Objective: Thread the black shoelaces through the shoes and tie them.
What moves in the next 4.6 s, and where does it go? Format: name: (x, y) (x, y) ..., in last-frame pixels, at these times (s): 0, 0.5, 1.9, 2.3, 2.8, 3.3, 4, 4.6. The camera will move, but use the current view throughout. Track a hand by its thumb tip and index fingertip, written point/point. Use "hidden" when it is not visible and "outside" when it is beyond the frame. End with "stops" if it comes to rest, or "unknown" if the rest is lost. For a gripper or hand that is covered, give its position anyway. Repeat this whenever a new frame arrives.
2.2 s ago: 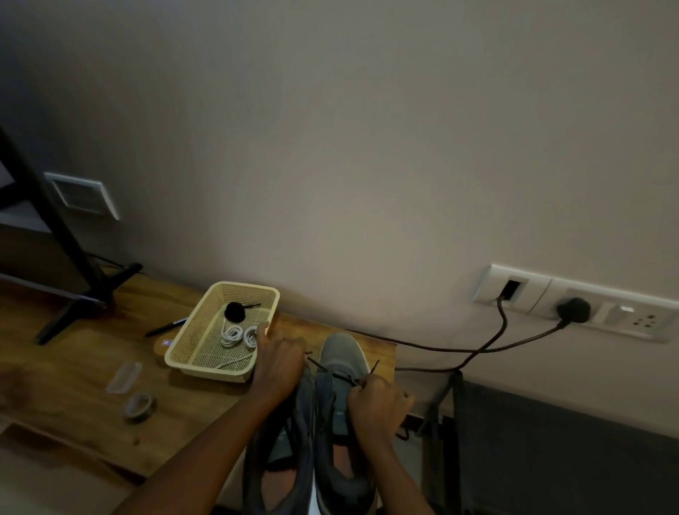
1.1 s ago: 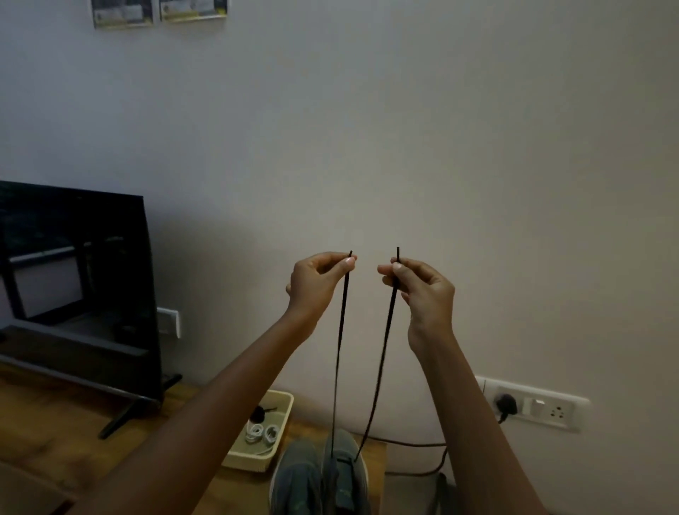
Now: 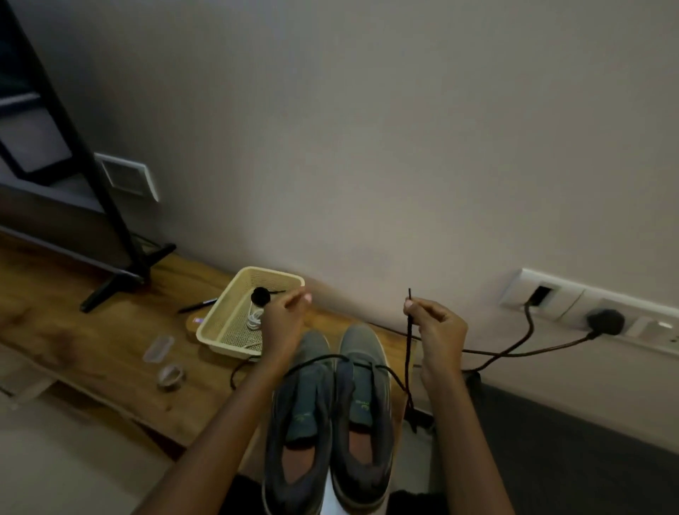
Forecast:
grey sneaker: (362, 416) (361, 401) (362, 411) stops
left hand: (309, 297)/(306, 289) (362, 364)/(349, 358) (342, 356)/(347, 359) (344, 366)/(347, 361) (346, 367)/(346, 364) (347, 362)/(346, 362) (304, 338)/(303, 343) (343, 360)/(341, 361)
right hand: (405, 304)/(408, 298) (361, 359)/(361, 359) (360, 365)/(360, 370) (355, 371)/(356, 373) (352, 367)/(352, 373) (360, 375)/(384, 376) (372, 375)/(384, 373) (371, 373)/(383, 372)

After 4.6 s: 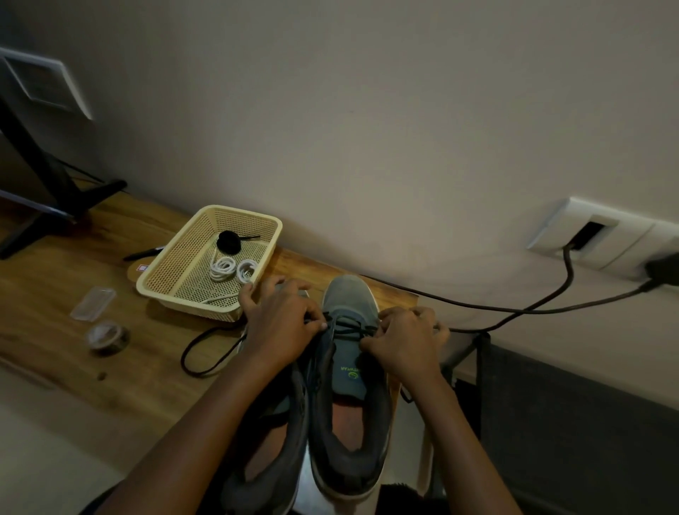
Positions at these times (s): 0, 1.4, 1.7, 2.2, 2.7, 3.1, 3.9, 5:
left hand: (328, 317)/(325, 319) (319, 301)/(322, 286) (330, 317)/(329, 317) (313, 286)/(314, 274) (328, 310)/(329, 315) (310, 288)/(312, 289) (293, 281)/(300, 285) (326, 306)/(331, 296)

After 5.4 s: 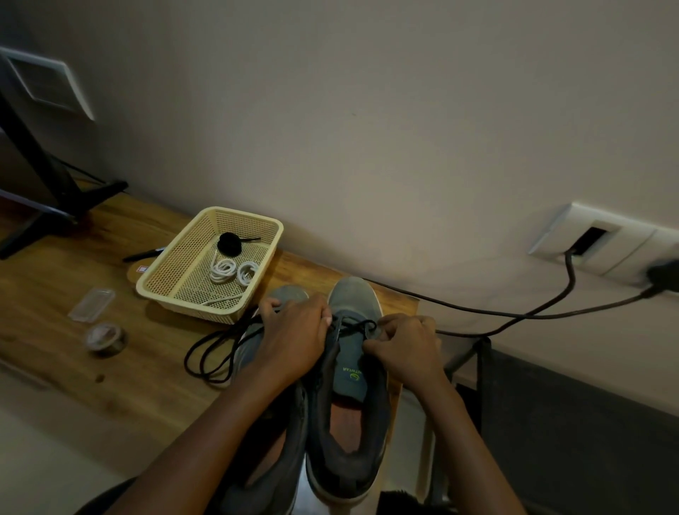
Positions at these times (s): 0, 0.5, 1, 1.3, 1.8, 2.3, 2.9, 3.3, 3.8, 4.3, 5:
black shoelace: (352, 327) (350, 326) (345, 324) (344, 324) (342, 322) (335, 323) (292, 296) (304, 307) (316, 264) (274, 296) (359, 332)
left hand: (324, 304)/(330, 312) (338, 311)/(334, 312) (320, 310)/(319, 313) (318, 308)/(315, 311) (309, 303)/(307, 302) (314, 307)/(311, 310) (210, 213)/(215, 222) (300, 263)/(307, 271) (144, 239)/(156, 251) (150, 169)/(157, 179) (354, 325)/(348, 314)
right hand: (364, 340)/(381, 349) (361, 336)/(377, 346) (358, 334)/(380, 350) (359, 331)/(376, 350) (367, 316)/(363, 322) (345, 285)/(338, 294) (336, 291)/(336, 296) (286, 271)/(284, 270) (392, 274)/(387, 269) (372, 310)/(372, 308) (373, 336)/(367, 340)

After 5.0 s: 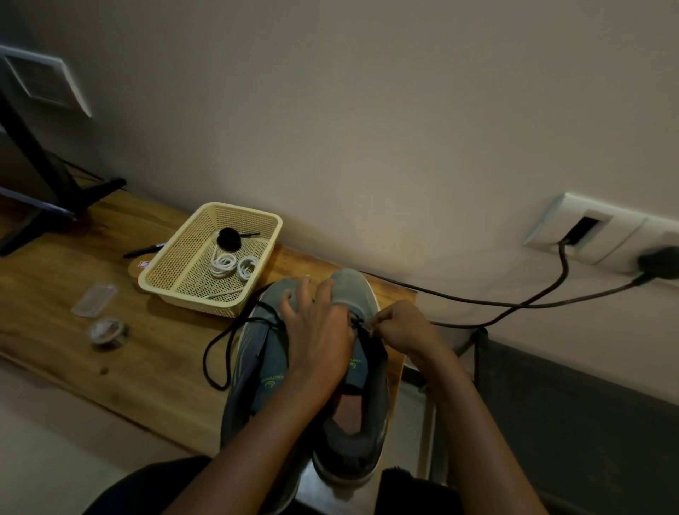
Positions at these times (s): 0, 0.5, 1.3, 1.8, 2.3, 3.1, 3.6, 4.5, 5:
left hand: (354, 316)/(348, 306) (349, 321)/(349, 318) (350, 322)/(352, 326) (355, 319)/(352, 319) (351, 329)/(355, 317) (345, 337)/(333, 341) (343, 336)/(330, 339) (343, 331)/(325, 333) (345, 332)/(326, 332)
right hand: (373, 327)/(366, 331) (372, 322)/(368, 328) (367, 324)/(366, 335) (370, 328)/(363, 329) (395, 319)/(388, 317) (368, 322)/(372, 323) (383, 316)/(384, 309) (389, 318)/(385, 305) (384, 313)/(386, 316)

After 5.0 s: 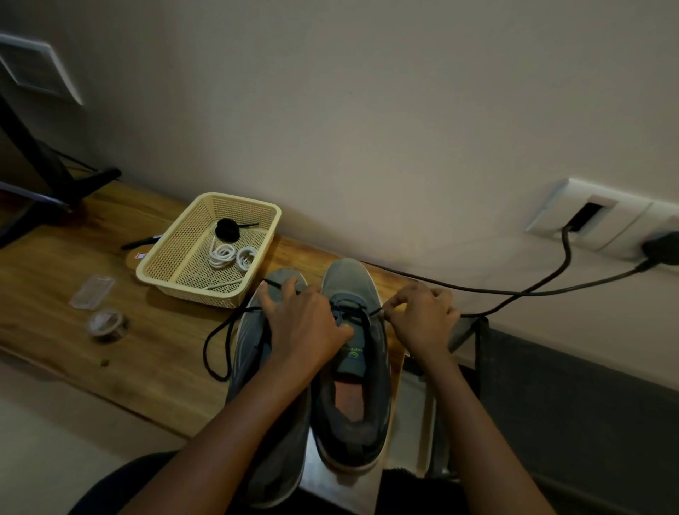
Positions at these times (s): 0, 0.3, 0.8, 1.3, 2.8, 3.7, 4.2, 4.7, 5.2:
left hand: (346, 322)/(327, 321) (343, 320)/(324, 321) (343, 320)/(322, 321) (340, 318)/(320, 321) (338, 317)/(320, 321) (337, 317)/(317, 323) (339, 316)/(318, 325) (339, 317)/(319, 322) (374, 315)/(351, 324)
right hand: (385, 302)/(387, 305) (395, 305)/(396, 296) (379, 302)/(381, 305) (378, 307)/(378, 298) (420, 282)/(418, 281) (423, 280)/(423, 281) (369, 305)/(370, 305) (410, 287)/(410, 283) (367, 307)/(368, 308)

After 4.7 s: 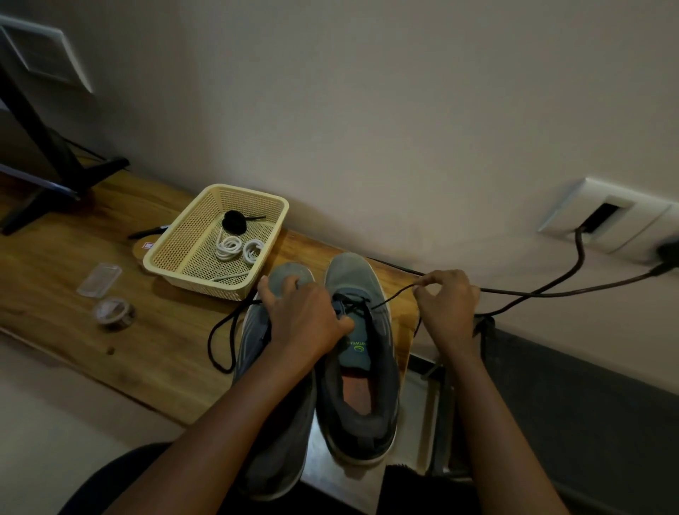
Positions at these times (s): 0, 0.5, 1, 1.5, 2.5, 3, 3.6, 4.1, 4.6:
black shoelace: (362, 306) (366, 304) (366, 303) (366, 304) (379, 275) (354, 277) (383, 309) (351, 306) (345, 305)
left hand: (345, 312)/(325, 317) (382, 311)/(358, 320) (369, 320)/(354, 310) (369, 321)/(356, 332) (393, 247)/(403, 240) (346, 280)/(347, 284) (363, 300)/(348, 310) (329, 318)/(334, 319) (325, 322)/(333, 322)
right hand: (419, 285)/(418, 281) (374, 304)/(375, 305) (387, 294)/(388, 294) (399, 286)/(392, 293) (398, 172)/(409, 212) (577, 82)/(507, 113) (492, 154)/(478, 135) (367, 298)/(363, 306) (360, 308)/(360, 325)

